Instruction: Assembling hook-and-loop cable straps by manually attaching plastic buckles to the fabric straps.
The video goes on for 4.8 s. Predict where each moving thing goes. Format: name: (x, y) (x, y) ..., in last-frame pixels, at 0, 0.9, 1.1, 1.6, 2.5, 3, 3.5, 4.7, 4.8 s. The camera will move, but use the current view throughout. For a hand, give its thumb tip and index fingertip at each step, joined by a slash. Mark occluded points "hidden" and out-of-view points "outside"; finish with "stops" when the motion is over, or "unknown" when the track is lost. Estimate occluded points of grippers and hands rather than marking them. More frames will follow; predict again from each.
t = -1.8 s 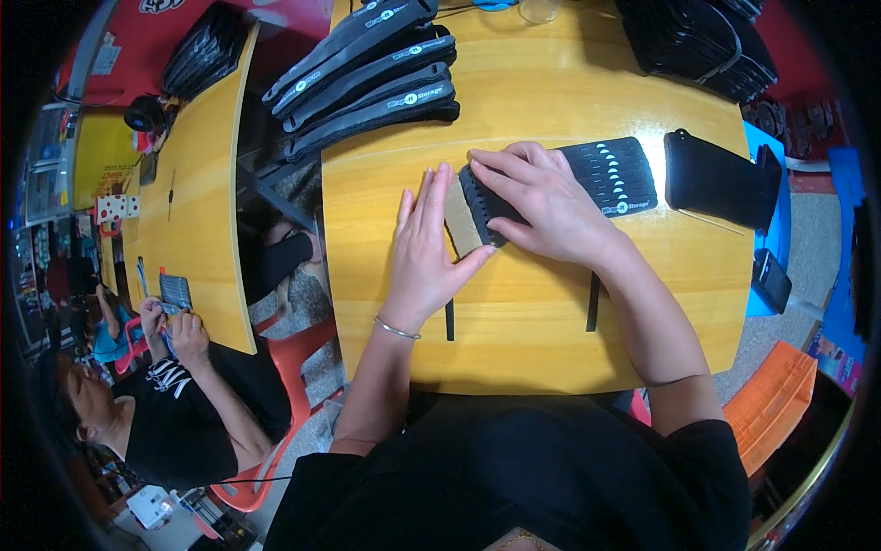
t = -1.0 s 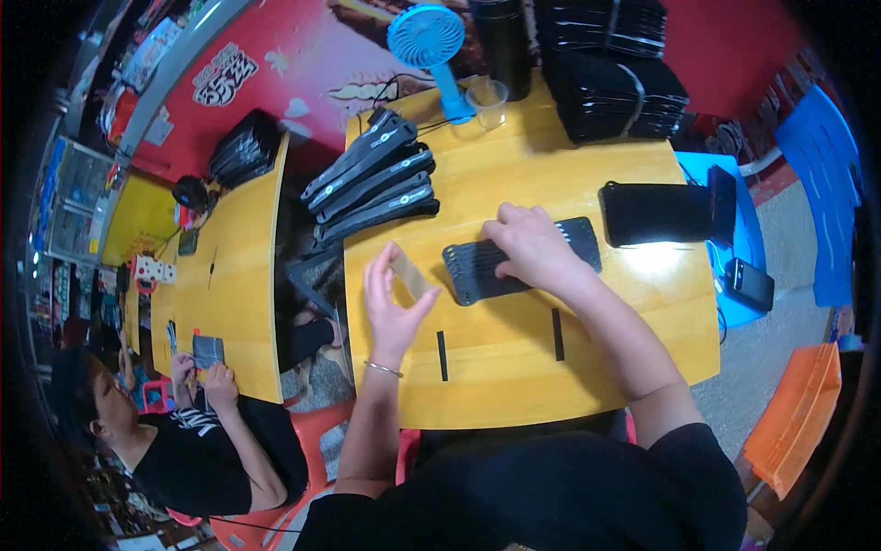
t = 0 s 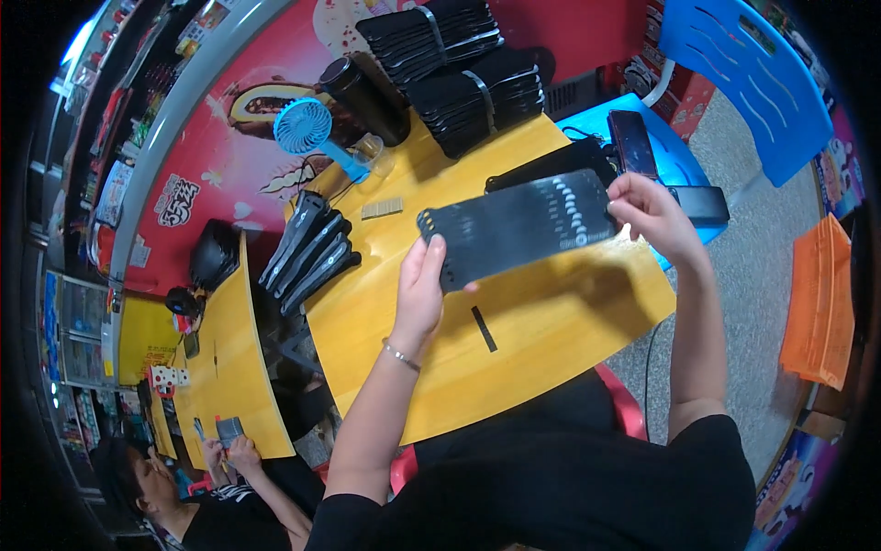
flat sheet of joined black straps: (520, 227) (544, 180) (545, 183) (546, 182) (546, 185) (546, 183) (545, 183) (517, 202) (517, 202)
left hand: (440, 233)/(459, 224) (491, 194)/(494, 194) (491, 197)/(491, 196) (492, 196)/(489, 195) (492, 197)/(490, 196) (493, 198)/(489, 197) (489, 196)/(479, 193) (329, 475)/(332, 459) (335, 394)/(315, 382)
right hand: (610, 209)/(611, 200) (607, 150)/(610, 146) (606, 151)/(610, 145) (605, 151)/(608, 145) (605, 151)/(608, 146) (603, 151)/(607, 146) (602, 149)/(611, 144) (320, 300)/(301, 287) (320, 300)/(301, 289)

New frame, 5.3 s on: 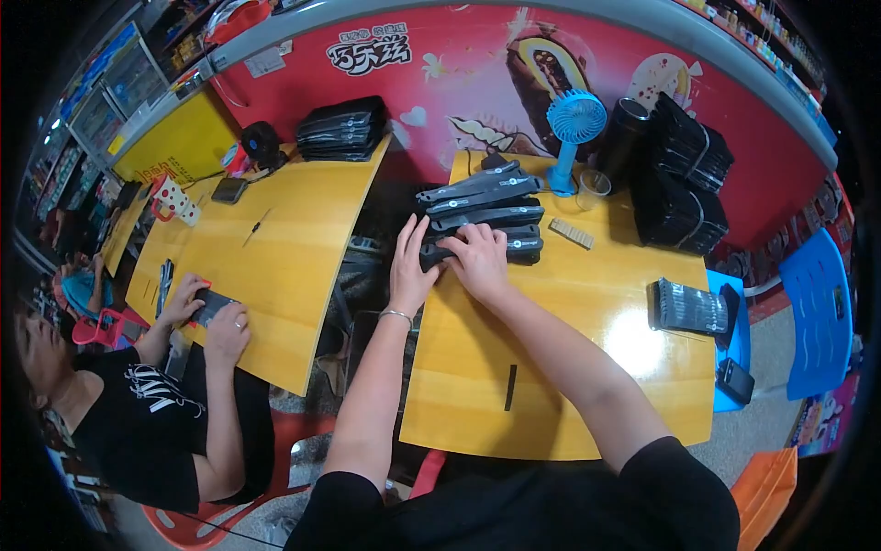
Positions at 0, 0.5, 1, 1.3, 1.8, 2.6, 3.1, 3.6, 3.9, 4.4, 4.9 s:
small tan comb-like card: (571, 234) (571, 234) (571, 234) (571, 234) (571, 234) (575, 232) (555, 214) stops
stacked bundle of black straps: (479, 248) (480, 248) (608, 228) (629, 316) (500, 376) (481, 379) (498, 382) (533, 376) (507, 384) (517, 369) (478, 353)
thin wooden pick: (666, 334) (666, 334) (666, 334) (666, 334) (666, 334) (666, 334) (666, 334) (666, 334) (651, 341) (661, 357) (558, 397)
left hand: (443, 260)/(426, 214) (441, 246)/(436, 209) (443, 244)/(437, 206) (466, 267)/(458, 240) (529, 376)/(548, 359) (482, 385)/(508, 368) (506, 401)/(512, 368) (536, 403)/(550, 379) (522, 418)/(528, 388) (536, 409)/(537, 373) (529, 395)/(520, 359)
right hand: (455, 256)/(449, 242) (459, 257)/(451, 245) (623, 234)/(632, 213) (628, 333)/(635, 321) (651, 544)/(638, 547) (582, 258)/(595, 233) (589, 291)/(589, 272) (681, 349)/(689, 336) (672, 352)/(679, 351) (670, 377)/(671, 369) (582, 419)/(574, 393)

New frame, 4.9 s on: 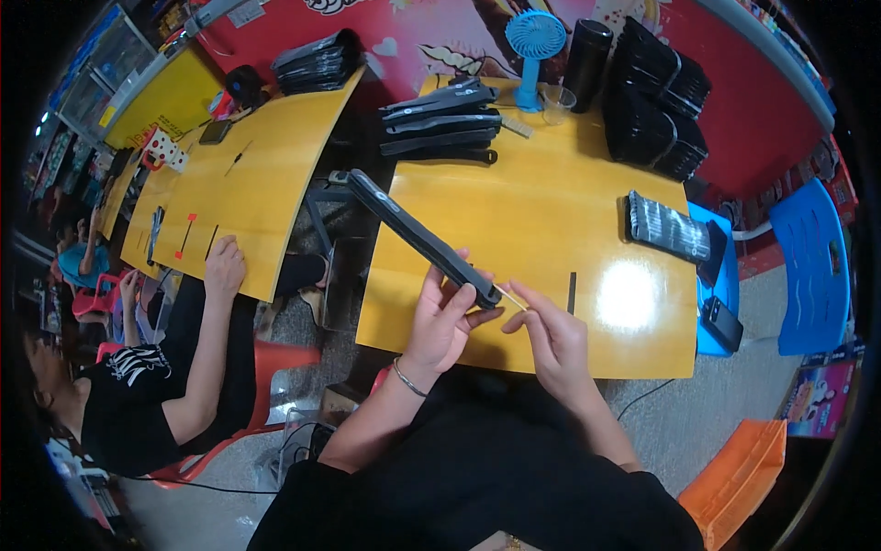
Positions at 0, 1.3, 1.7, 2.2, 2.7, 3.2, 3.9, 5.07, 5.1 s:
stacked bundle of black straps: (421, 240) (420, 324) (400, 322) (421, 329) (400, 312) (403, 294) (411, 216) (459, 207) (459, 207)
thin wooden pick: (512, 298) (498, 296) (496, 303) (496, 289) (499, 295) (497, 297) (503, 294) (510, 290) (510, 289)
left hand: (473, 284)/(467, 250) (478, 287)/(464, 263) (475, 285)/(462, 263) (477, 283)/(468, 262) (479, 285)/(466, 260) (475, 284)/(465, 260) (495, 285)/(467, 234) (506, 285)/(495, 246) (504, 285)/(492, 245)
right hand: (529, 312)/(517, 280) (527, 323)/(514, 289) (518, 323)/(503, 294) (517, 315)/(506, 289) (514, 315)/(506, 286) (518, 312)/(507, 287) (506, 299)/(501, 275) (519, 292)/(511, 281) (520, 292)/(511, 281)

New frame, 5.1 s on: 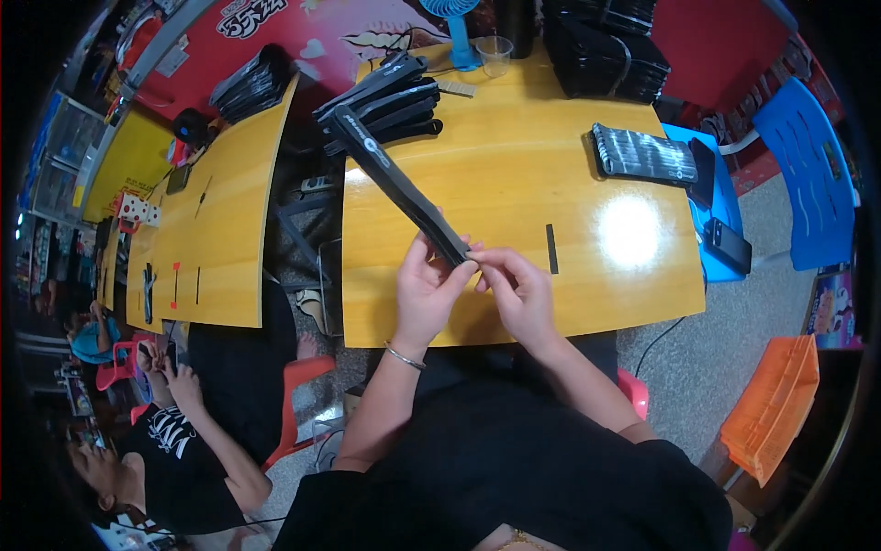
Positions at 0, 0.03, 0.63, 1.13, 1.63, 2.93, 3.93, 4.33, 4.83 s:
stacked bundle of black straps: (403, 190) (404, 189) (408, 339) (394, 332) (383, 324) (408, 211) (415, 219) (383, 221) (394, 203)
thin wooden pick: (479, 262) (479, 261) (478, 277) (478, 276) (469, 269) (466, 278) (546, 271) (560, 143) (571, 132)
left hand: (473, 258)/(452, 220) (472, 258)/(449, 219) (475, 276)/(447, 262) (476, 279)/(448, 262) (473, 280)/(444, 258) (474, 287)/(458, 234) (434, 288)/(440, 257) (412, 284)/(415, 258) (420, 264)/(426, 241)
right hand: (489, 262)/(478, 252) (490, 262)/(479, 253) (492, 273)/(495, 274) (490, 277)/(491, 259) (489, 279)/(481, 245) (492, 279)/(480, 270) (562, 274)/(557, 253) (587, 139)/(587, 137) (593, 139)/(593, 138)

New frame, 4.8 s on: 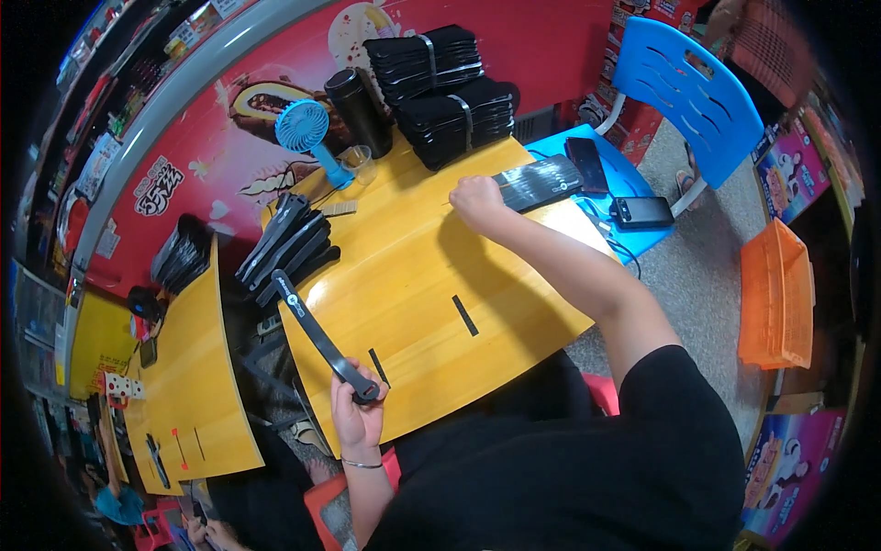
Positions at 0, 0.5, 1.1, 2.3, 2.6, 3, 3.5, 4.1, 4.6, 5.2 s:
stacked bundle of black straps: (319, 339) (338, 318) (433, 370) (327, 381) (349, 363) (334, 375) (329, 366) (315, 407) (313, 425) (383, 466)
thin wooden pick: (447, 207) (394, 380) hidden hidden hidden hidden (481, 251) (401, 382) stops
single black cable strap: hidden hidden (498, 336) (436, 219) (454, 219) (459, 217) (457, 235) stops
left hand: (359, 378)/(356, 359) (366, 360)/(376, 346) (425, 423)/(430, 421) (349, 413)/(366, 397) (370, 397)/(387, 378) (382, 398)/(381, 374) (381, 385)/(376, 363) (378, 385)/(357, 371) (376, 388)/(353, 379) (389, 389)/(360, 399)
right hand: (468, 203)/(468, 202) (399, 389)/(374, 357) (547, 287)/(530, 285) (466, 249)/(472, 242) (466, 260)/(477, 237) (474, 250)/(486, 233) (473, 249)/(476, 235) (429, 382)/(403, 372) (429, 376)/(399, 372) (414, 383)/(398, 376)

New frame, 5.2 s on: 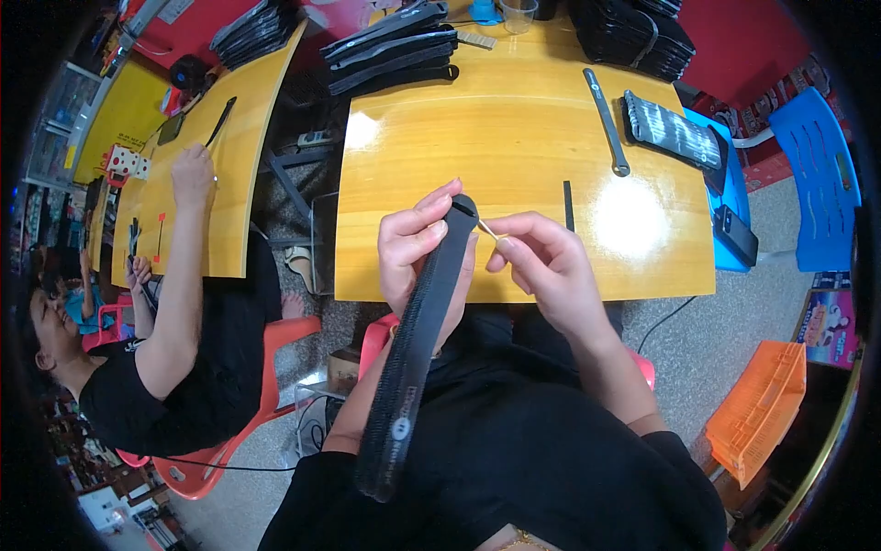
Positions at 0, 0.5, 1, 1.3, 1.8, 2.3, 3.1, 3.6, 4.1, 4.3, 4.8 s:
stacked bundle of black straps: (420, 331) (415, 319) (373, 267) (362, 201) (393, 164) (410, 164) (417, 191) (455, 200) (407, 174) (468, 173) (514, 242)
thin wooden pick: (490, 231) (483, 216) (477, 221) (471, 224) (477, 219) (480, 237) (492, 274) (491, 277) (542, 281) (542, 267) hidden
left hand: (479, 231)/(446, 222) (484, 233)/(457, 219) (482, 233)/(452, 191) (478, 228)/(450, 161) (489, 223)/(453, 165) (485, 250)/(471, 180) (494, 277)/(492, 218) (476, 296)/(481, 284) (448, 241)/(452, 229) (479, 236)/(487, 229) (478, 295)/(484, 292)
right hand: (507, 240)/(491, 222) (505, 224)/(507, 188) (499, 234)/(491, 198) (505, 229)/(493, 205) (504, 228)/(494, 213) (512, 236)/(499, 226) (512, 276)/(511, 263) (523, 273)/(525, 268) (563, 291)/(561, 245) (531, 307)/(546, 225) (624, 192)/(620, 186)

